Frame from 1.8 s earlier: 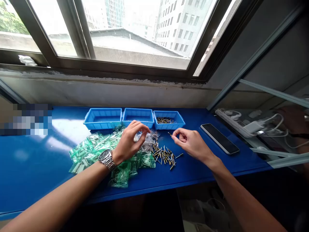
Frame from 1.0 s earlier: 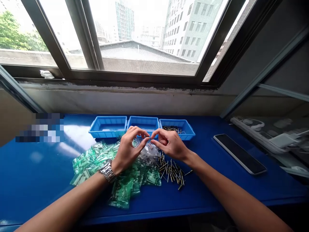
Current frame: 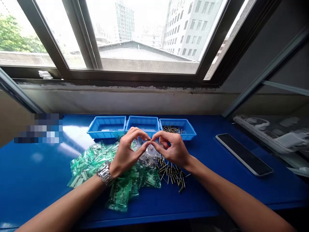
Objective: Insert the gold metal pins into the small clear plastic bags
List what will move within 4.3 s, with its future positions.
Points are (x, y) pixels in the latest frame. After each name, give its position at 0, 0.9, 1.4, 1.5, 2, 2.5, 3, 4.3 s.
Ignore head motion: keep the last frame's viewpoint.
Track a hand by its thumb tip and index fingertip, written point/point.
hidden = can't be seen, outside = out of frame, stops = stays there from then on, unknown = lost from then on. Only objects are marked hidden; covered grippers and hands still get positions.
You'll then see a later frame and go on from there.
right hand: (152, 144)/(152, 143) (154, 145)/(155, 144) (151, 146)/(151, 144) (152, 145)/(153, 144) (154, 144)/(156, 143) (150, 146)/(151, 145) (154, 145)/(155, 144) (173, 154)/(172, 152)

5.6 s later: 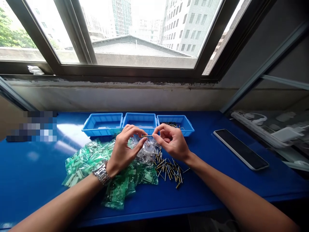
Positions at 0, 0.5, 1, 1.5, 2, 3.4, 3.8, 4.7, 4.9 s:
left hand: (148, 137)/(147, 137) (149, 139)/(148, 138) (150, 141)/(149, 140) (150, 140)/(149, 139) (149, 139)/(148, 138) (149, 139)/(149, 138) (151, 140)/(150, 140) (150, 140)/(149, 139) (152, 142)/(151, 142)
right hand: (153, 137)/(155, 137) (150, 143)/(151, 142) (154, 140)/(154, 140) (152, 141)/(154, 140) (152, 141)/(152, 141) (152, 139)/(153, 139) (153, 140)/(154, 140) (152, 140)/(153, 139) (150, 142)/(151, 141)

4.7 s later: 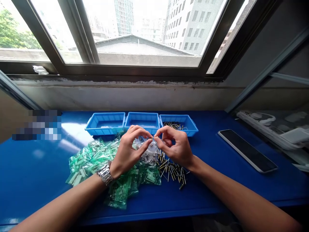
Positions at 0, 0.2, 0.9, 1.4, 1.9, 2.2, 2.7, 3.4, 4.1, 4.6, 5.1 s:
gold and black metal pin: (153, 138) (152, 140) (168, 120) hidden hidden hidden hidden hidden hidden hidden hidden
gold and black metal pin: hidden hidden hidden hidden (176, 160) (159, 138) (151, 136) (151, 137) (154, 140) (151, 139) (152, 137)
left hand: (153, 140)/(152, 139) (154, 142)/(153, 141) (148, 134)/(150, 132) (148, 136)/(151, 135) (149, 137)/(152, 135) (150, 137)/(151, 134) (151, 138)/(151, 137) (152, 139)/(151, 137) (155, 144)/(153, 144) (152, 141)/(152, 139) (152, 139)/(151, 137)
right hand: (154, 139)/(156, 138) (153, 142)/(154, 141) (172, 124)/(172, 125) (177, 158)/(175, 155) (174, 159)/(178, 159) (161, 136)/(164, 136) (154, 138)/(157, 137) (152, 142)/(152, 141) (155, 142)/(155, 141) (151, 144)/(152, 142) (155, 140)/(156, 140)

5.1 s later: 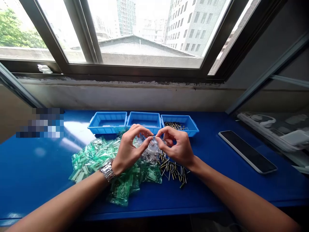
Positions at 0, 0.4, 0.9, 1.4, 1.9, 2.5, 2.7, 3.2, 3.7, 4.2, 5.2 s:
right hand: (156, 139)/(157, 139) (157, 140)/(157, 140) (152, 144)/(154, 142) (157, 140)/(158, 139) (157, 140)/(158, 140) (156, 140)/(158, 140) (157, 141)/(159, 139) (156, 142)/(157, 140) (156, 141)/(157, 140) (156, 141)/(157, 141) (177, 162)/(176, 159)

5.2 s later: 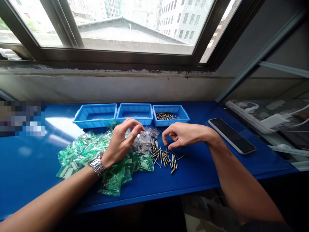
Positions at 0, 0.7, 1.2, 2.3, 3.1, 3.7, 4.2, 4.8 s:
gold and black metal pin: hidden (163, 153) (147, 128) (146, 130) (146, 129) (144, 128) (145, 130) (143, 127)
left hand: (142, 125)/(145, 131) (143, 127)/(146, 134) (145, 129)/(145, 126) (146, 130)/(145, 128) (146, 131)/(146, 130) (145, 129)/(145, 128) (148, 132)/(147, 131) (145, 129)/(144, 129)
right hand: (169, 150)/(167, 147) (168, 152)/(169, 154) (150, 132)/(152, 133) (147, 133)/(148, 133) (148, 130)/(149, 129) (146, 132)/(147, 131) (147, 132)/(147, 132) (143, 133)/(144, 131)

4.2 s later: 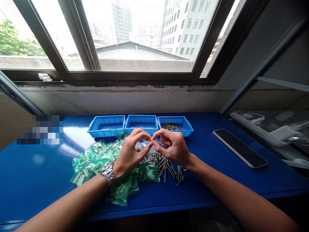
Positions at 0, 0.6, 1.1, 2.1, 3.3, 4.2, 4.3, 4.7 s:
gold and black metal pin: (185, 170) (185, 170) (185, 170) (185, 170) (185, 170) (185, 170) (189, 169) (186, 162)
left hand: (154, 142)/(153, 142) (152, 139)/(151, 139) (152, 139)/(151, 139) (151, 138)/(150, 137) (150, 137)/(146, 140) (147, 138)/(146, 148) stops
right hand: (153, 142)/(154, 142) (150, 143)/(150, 142) (154, 139)/(155, 138) (152, 141)/(153, 140) (173, 124)/(175, 125) (191, 172)/(191, 170) (189, 173)/(188, 169) (187, 164)/(190, 166)

